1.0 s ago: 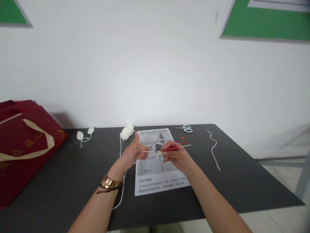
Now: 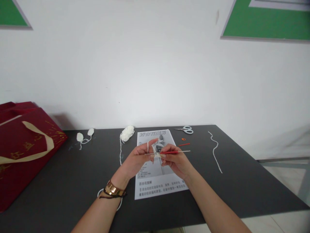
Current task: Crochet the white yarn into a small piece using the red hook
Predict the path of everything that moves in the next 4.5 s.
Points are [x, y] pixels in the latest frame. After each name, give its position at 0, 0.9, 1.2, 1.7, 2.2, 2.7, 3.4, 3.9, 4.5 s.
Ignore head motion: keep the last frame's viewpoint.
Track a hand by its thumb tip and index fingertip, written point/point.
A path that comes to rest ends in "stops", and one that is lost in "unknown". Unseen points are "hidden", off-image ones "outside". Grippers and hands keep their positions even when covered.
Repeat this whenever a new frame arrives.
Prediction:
red crochet hook: [168, 153] [166, 155] [160, 155] [157, 154] [158, 153] [158, 147] [157, 140] [158, 141] [160, 142]
white yarn crochet piece: [156, 157] [154, 157] [154, 159] [148, 163] [147, 161] [148, 150] [145, 144] [146, 145] [146, 148]
left hand: [155, 155]/[158, 141] [154, 155]/[157, 140] [151, 156]/[155, 140] [151, 158]/[156, 142] [153, 157]/[156, 140] [150, 151]/[155, 135] [145, 143]/[149, 128] [143, 145]/[149, 129] [143, 148]/[149, 130]
right hand: [162, 155]/[164, 152] [157, 157]/[161, 154] [157, 154]/[157, 153] [158, 153]/[159, 152] [160, 150]/[160, 150] [160, 145]/[160, 145] [161, 137]/[158, 137] [161, 139]/[159, 139] [161, 139]/[158, 141]

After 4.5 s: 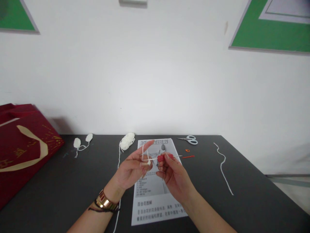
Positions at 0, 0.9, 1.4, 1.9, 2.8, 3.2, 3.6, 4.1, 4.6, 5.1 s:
red crochet hook: [164, 158] [168, 156] [167, 171] [167, 162] [174, 164] [174, 166] [176, 168] [176, 178] [165, 185] [166, 182]
white yarn crochet piece: [148, 164] [147, 164] [148, 160] [144, 169] [143, 176] [143, 175] [143, 175] [143, 170] [147, 162] [147, 160]
left hand: [145, 165]/[152, 142] [146, 166]/[150, 142] [149, 159]/[149, 138] [141, 171]/[151, 144] [140, 177]/[156, 154] [139, 175]/[155, 153] [139, 175]/[155, 152] [141, 172]/[154, 148] [145, 163]/[152, 143] [147, 159]/[145, 137]
right hand: [166, 154]/[162, 156] [169, 154]/[166, 153] [164, 172]/[159, 166] [167, 160]/[164, 159] [175, 163]/[172, 165] [176, 165]/[172, 166] [176, 168]/[171, 168] [171, 181]/[165, 178] [161, 191]/[154, 181] [165, 182]/[156, 174]

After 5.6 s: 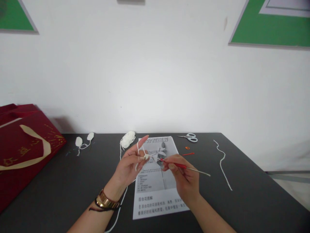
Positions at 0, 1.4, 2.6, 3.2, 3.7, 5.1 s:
red crochet hook: [175, 164] [170, 154] [165, 169] [168, 158] [173, 156] [175, 160]
white yarn crochet piece: [145, 158] [150, 156] [151, 156] [147, 158] [144, 158] [141, 167]
left hand: [144, 157]/[148, 137] [153, 157]/[150, 141] [152, 156]/[149, 140] [145, 158]/[152, 140] [142, 158]/[150, 141] [137, 165]/[152, 150]
right hand: [170, 164]/[166, 162] [170, 152]/[168, 150] [163, 172]/[158, 164] [168, 159]/[166, 155] [173, 155]/[170, 153] [174, 161]/[171, 161]

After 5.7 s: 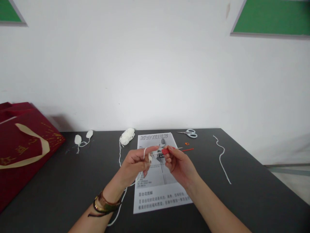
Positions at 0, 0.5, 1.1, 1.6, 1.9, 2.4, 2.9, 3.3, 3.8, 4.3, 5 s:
red crochet hook: [167, 151] [167, 150] [170, 155] [168, 155] [168, 154] [166, 153] [165, 152] [169, 150] [173, 156] [166, 168] [171, 155]
white yarn crochet piece: [150, 159] [153, 155] [162, 168] [158, 167] [156, 167] [156, 165] [148, 159] [150, 158] [150, 158] [147, 156] [146, 168]
left hand: [151, 165]/[156, 149] [150, 157]/[156, 148] [148, 169]/[141, 177] [158, 171]/[165, 155] [156, 164]/[163, 151] [156, 164]/[160, 154] [152, 160]/[157, 143] [151, 159]/[154, 141] [150, 157]/[151, 137] [144, 155]/[150, 137] [142, 168]/[157, 150]
right hand: [169, 147]/[166, 148] [169, 146]/[166, 148] [168, 149]/[168, 152] [167, 149]/[167, 152] [167, 148]/[166, 151] [166, 148]/[165, 151] [167, 148]/[164, 149] [170, 147]/[167, 147] [170, 155]/[167, 152] [166, 172]/[160, 165] [174, 151]/[168, 155]

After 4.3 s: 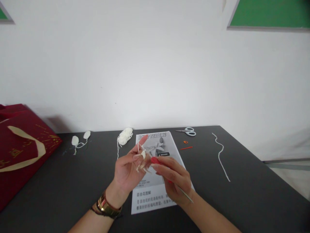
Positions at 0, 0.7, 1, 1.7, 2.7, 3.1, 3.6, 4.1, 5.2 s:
red crochet hook: [162, 168] [167, 155] [171, 155] [173, 157] [160, 177] [160, 176] [175, 161] [174, 152] [169, 156]
white yarn crochet piece: [143, 156] [141, 169] [142, 170] [141, 170] [142, 153] [142, 153] [142, 158] [144, 161] [162, 168]
left hand: [140, 155]/[146, 137] [137, 169]/[153, 150] [136, 171]/[153, 152] [138, 170]/[154, 151] [141, 154]/[144, 134] [143, 153]/[140, 134] [139, 157]/[147, 140] [143, 160]/[151, 145] [141, 177]/[138, 181]
right hand: [162, 172]/[155, 165] [170, 151]/[164, 155] [173, 151]/[167, 156] [175, 155]/[169, 158] [155, 181]/[150, 178] [161, 183]/[149, 172] [172, 162]/[166, 161] [175, 148]/[170, 152] [168, 148]/[166, 153]

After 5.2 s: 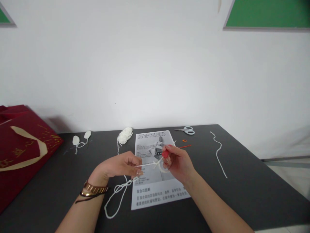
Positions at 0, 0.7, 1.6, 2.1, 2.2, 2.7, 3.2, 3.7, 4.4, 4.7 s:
white yarn crochet piece: [160, 165] [149, 159] [149, 156] [148, 163] [147, 164] [144, 166] [141, 170] [138, 174] [137, 171] [137, 172]
left hand: [139, 173]/[136, 177] [152, 163]/[154, 138] [150, 149]/[136, 133] [145, 151]/[142, 131] [145, 152]/[141, 131] [142, 155]/[137, 130] [141, 160]/[140, 131] [140, 164]/[145, 137] [139, 162]/[149, 141] [140, 163]/[150, 142]
right hand: [166, 146]/[164, 151] [164, 144]/[161, 148] [161, 149]/[158, 146] [160, 158]/[155, 154] [161, 155]/[158, 153] [168, 152]/[164, 151] [170, 153]/[166, 153] [169, 155]/[165, 155] [168, 157]/[163, 159] [167, 157]/[162, 159]

